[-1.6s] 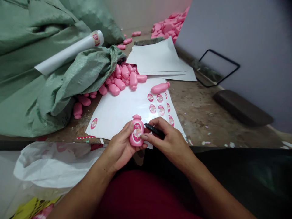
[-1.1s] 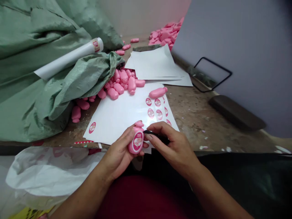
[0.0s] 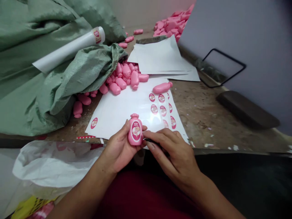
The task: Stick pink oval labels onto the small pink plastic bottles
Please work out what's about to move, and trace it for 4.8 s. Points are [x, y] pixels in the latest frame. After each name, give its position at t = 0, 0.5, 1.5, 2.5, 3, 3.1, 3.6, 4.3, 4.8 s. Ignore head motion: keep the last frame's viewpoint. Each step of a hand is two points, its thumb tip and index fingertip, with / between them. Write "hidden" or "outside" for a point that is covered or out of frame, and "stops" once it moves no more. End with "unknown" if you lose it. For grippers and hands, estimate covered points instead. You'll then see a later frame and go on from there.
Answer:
small pink plastic bottle: [135, 131] [135, 130] [132, 129] [133, 130] [136, 130] [136, 130] [137, 130] [136, 126] [141, 128]
pink oval label: [136, 131] [135, 130] [134, 129] [135, 130] [138, 130] [138, 130] [139, 130] [140, 131] [145, 133]
black tweezers: [151, 141] [142, 144] [148, 143] [148, 146] [151, 144] [152, 145] [151, 147] [177, 150] [165, 138]
left hand: [130, 120]/[138, 119] [128, 119]/[138, 118] [126, 119]/[134, 118] [128, 119]/[135, 117] [130, 119]/[137, 116] [132, 119]/[138, 117] [133, 118]/[137, 116] [132, 119]/[136, 113] [139, 119]/[141, 116]
right hand: [151, 141]/[141, 135] [148, 142]/[140, 143] [145, 144]/[137, 137] [141, 147]/[136, 143] [144, 142]/[140, 143] [146, 140]/[141, 143] [151, 139]/[144, 143] [153, 142]/[149, 139] [143, 133]/[150, 144]

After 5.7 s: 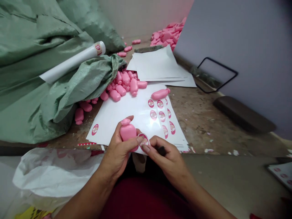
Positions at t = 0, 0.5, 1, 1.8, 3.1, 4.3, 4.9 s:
small pink plastic bottle: [129, 134] [120, 137] [114, 147] [130, 138] [138, 139] [141, 139] [138, 140]
pink oval label: [143, 142] [141, 146] [141, 154] [146, 146] [140, 143] [142, 144] [139, 142]
black tweezers: [161, 151] [162, 152] [185, 152] [169, 138] [161, 136] hidden [164, 133]
left hand: [144, 137]/[132, 119] [137, 137]/[126, 122] [136, 144]/[122, 127] [131, 124]/[131, 123] [129, 124]/[140, 125] [153, 148]/[147, 126] [131, 127]/[142, 126]
right hand: [142, 144]/[151, 155] [142, 147]/[141, 155] [158, 145]/[152, 146] [148, 137]/[150, 143] [143, 136]/[145, 142] [142, 135]/[146, 127] [149, 131]/[148, 129]

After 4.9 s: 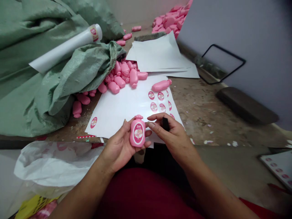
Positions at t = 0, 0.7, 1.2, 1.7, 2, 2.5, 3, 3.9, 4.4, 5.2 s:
black tweezers: [165, 124] [149, 132] [110, 126] [98, 128] [99, 128] [100, 129] [100, 128] [98, 123] [115, 123] [159, 122]
pink oval label: [94, 122] [94, 122] [94, 122] [94, 122] [94, 122] [94, 122] [94, 122] [93, 122] [98, 125] [144, 128]
left hand: [130, 119]/[142, 118] [92, 123]/[95, 118] [92, 140]/[96, 134] [94, 141]/[99, 134] [94, 141]/[100, 134] [94, 141]/[100, 134] [95, 141]/[100, 134] [94, 140]/[97, 134] [75, 128]/[89, 121] [81, 110]/[79, 106]
right hand: [149, 123]/[148, 121] [140, 132]/[139, 125] [107, 126]/[105, 127] [98, 127]/[98, 128] [99, 127]/[98, 128] [100, 127]/[99, 128] [101, 127]/[99, 128] [99, 121]/[95, 121] [108, 135]/[96, 133] [144, 122]/[146, 126]

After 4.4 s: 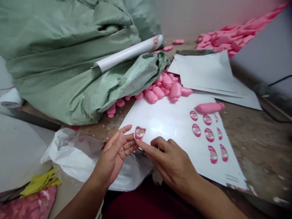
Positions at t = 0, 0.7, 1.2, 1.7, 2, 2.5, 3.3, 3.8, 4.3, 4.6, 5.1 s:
black tweezers: [156, 136] [234, 159] [242, 160] [233, 155] [225, 159] [220, 166] [235, 170] [224, 164] [218, 161] stops
small pink plastic bottle: [111, 111] [114, 107] [191, 170] [178, 155] [171, 148] [178, 152] [169, 145] [178, 156] [181, 156] stops
pink oval label: [140, 133] [209, 159] [221, 162] [209, 163] [201, 163] [195, 166] [202, 166] [198, 168] [194, 166] stops
left hand: [123, 132]/[130, 127] [115, 110]/[114, 106] [183, 170]/[186, 160] [181, 149]/[170, 131] [172, 141]/[169, 133] [193, 152]/[175, 135] [187, 146]/[170, 132] [166, 136]/[181, 139] [166, 135]/[184, 139] stops
right hand: [152, 150]/[138, 143] [213, 153]/[205, 156] [218, 160]/[212, 159] [216, 156]/[202, 143] [204, 155]/[201, 146] [199, 159]/[195, 146] [205, 161]/[206, 170] [200, 160]/[198, 168] [196, 156]/[194, 164] stops

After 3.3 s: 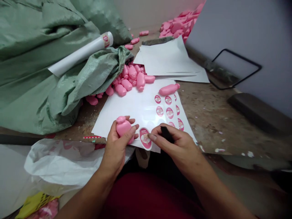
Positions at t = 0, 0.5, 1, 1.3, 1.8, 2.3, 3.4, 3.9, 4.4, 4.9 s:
black tweezers: [167, 134] [160, 132] [157, 131] [157, 131] [157, 131] [157, 132] [165, 132] [162, 126] [169, 124] [176, 122]
small pink plastic bottle: [125, 129] [136, 136] [137, 135] [137, 135] [137, 135] [136, 135] [133, 132] [125, 146] hidden hidden
pink oval label: [146, 138] [142, 141] [141, 140] [140, 140] [140, 140] [140, 141] [134, 134] [126, 151] hidden hidden
left hand: [136, 125]/[128, 118] [127, 123]/[139, 122] [126, 122]/[139, 121] [127, 122]/[139, 121] [126, 122]/[139, 120] [143, 129]/[139, 122] [146, 142]/[137, 122] [132, 157]/[134, 140] [112, 100]/[115, 96] [124, 90]/[119, 83]
right hand: [148, 134]/[151, 141] [143, 134]/[146, 141] [141, 132]/[145, 138] [142, 132]/[144, 138] [141, 132]/[144, 138] [140, 133]/[141, 137] [149, 130]/[152, 132] [145, 129]/[150, 131] [158, 120]/[158, 121] [172, 119]/[167, 119]

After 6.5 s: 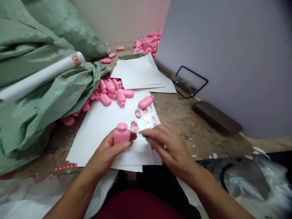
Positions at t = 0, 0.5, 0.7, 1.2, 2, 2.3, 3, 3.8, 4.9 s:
black tweezers: [153, 139] [148, 155] [152, 163] [162, 139] [145, 154] [144, 152] [142, 150] [145, 152] [155, 127]
small pink plastic bottle: [121, 136] [116, 149] [110, 148] [120, 155] [127, 160] [126, 161] [126, 160] [127, 158] hidden
pink oval label: [134, 127] [134, 134] [126, 132] [146, 146] [132, 165] [131, 165] [130, 163] [131, 164] hidden
left hand: [130, 141]/[132, 133] [121, 147]/[123, 140] [115, 145]/[118, 139] [131, 154]/[130, 145] [118, 142]/[131, 141] [119, 141]/[131, 141] [118, 143]/[131, 141] [131, 155]/[132, 141] unknown
right hand: [150, 137]/[140, 133] [140, 155]/[133, 145] [143, 159]/[135, 140] [146, 143]/[149, 146] [132, 158]/[133, 144] [131, 157]/[137, 149] [129, 155]/[137, 146] [132, 154]/[138, 145] [148, 126]/[146, 126]

